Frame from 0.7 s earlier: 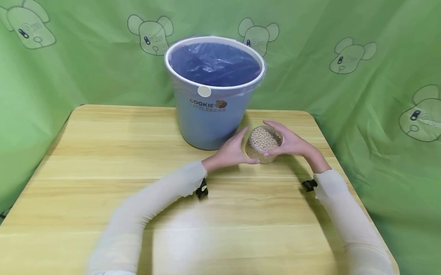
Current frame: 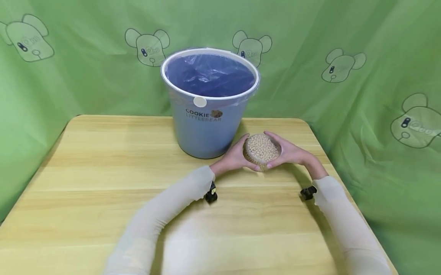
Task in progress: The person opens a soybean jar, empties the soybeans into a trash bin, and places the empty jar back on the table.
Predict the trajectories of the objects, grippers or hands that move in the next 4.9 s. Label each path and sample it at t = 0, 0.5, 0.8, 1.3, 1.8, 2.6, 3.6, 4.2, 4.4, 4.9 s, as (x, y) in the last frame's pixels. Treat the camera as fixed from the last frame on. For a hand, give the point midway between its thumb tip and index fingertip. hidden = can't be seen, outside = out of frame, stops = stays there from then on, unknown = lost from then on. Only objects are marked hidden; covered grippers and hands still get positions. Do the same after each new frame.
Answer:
clear plastic soybean jar: (261, 151) (262, 152) (266, 147) (263, 132) (249, 131) (211, 132) (209, 136) (208, 139) stops
translucent round jar lid: (263, 147) (263, 148) (268, 142) (268, 125) (251, 124) (213, 126) (211, 130) (209, 133) stops
left hand: (265, 149) (269, 152) (273, 145) (272, 130) (254, 129) (222, 130) (221, 133) (218, 135) stops
right hand: (276, 147) (276, 148) (280, 142) (284, 125) (266, 125) (220, 124) (214, 132) (213, 137) stops

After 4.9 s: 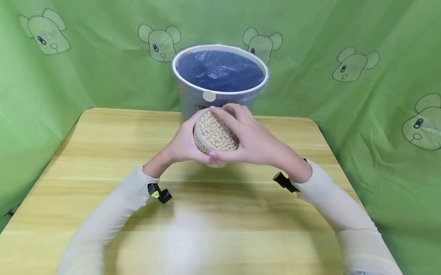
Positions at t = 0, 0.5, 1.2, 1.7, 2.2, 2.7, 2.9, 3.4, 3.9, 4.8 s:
clear plastic soybean jar: (216, 137) (217, 138) (220, 143) (219, 147) (217, 146) (213, 140) (211, 137) (205, 135) (198, 132) (185, 126)
translucent round jar lid: (220, 131) (219, 131) (224, 137) (224, 141) (226, 133) (246, 117) (255, 112) (281, 98) (275, 115) (260, 145)
left hand: (226, 134) (225, 135) (229, 141) (228, 142) (227, 138) (222, 133) (219, 131) (213, 130) (206, 127) (192, 121)
right hand: (222, 132) (225, 133) (228, 140) (227, 140) (231, 132) (251, 117) (261, 111) (289, 95) (283, 113) (268, 144)

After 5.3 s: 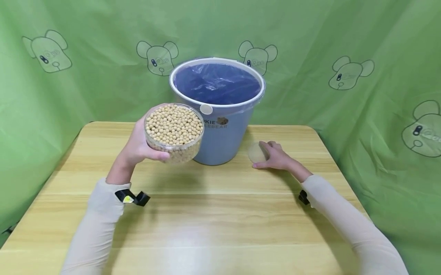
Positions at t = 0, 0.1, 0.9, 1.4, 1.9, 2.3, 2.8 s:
clear plastic soybean jar: (174, 132) (173, 133) (163, 126) (155, 122) (148, 114) (142, 107) (134, 96)
left hand: (182, 129) (181, 129) (171, 124) (164, 119) (157, 111) (152, 103) (145, 91)
right hand: (267, 153) (267, 153) (267, 153) (285, 103) (229, 104) (214, 104) (217, 110)

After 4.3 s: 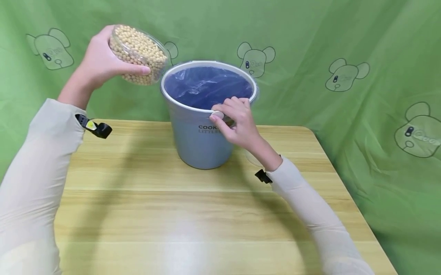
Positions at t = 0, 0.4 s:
left hand: (150, 51) (159, 54)

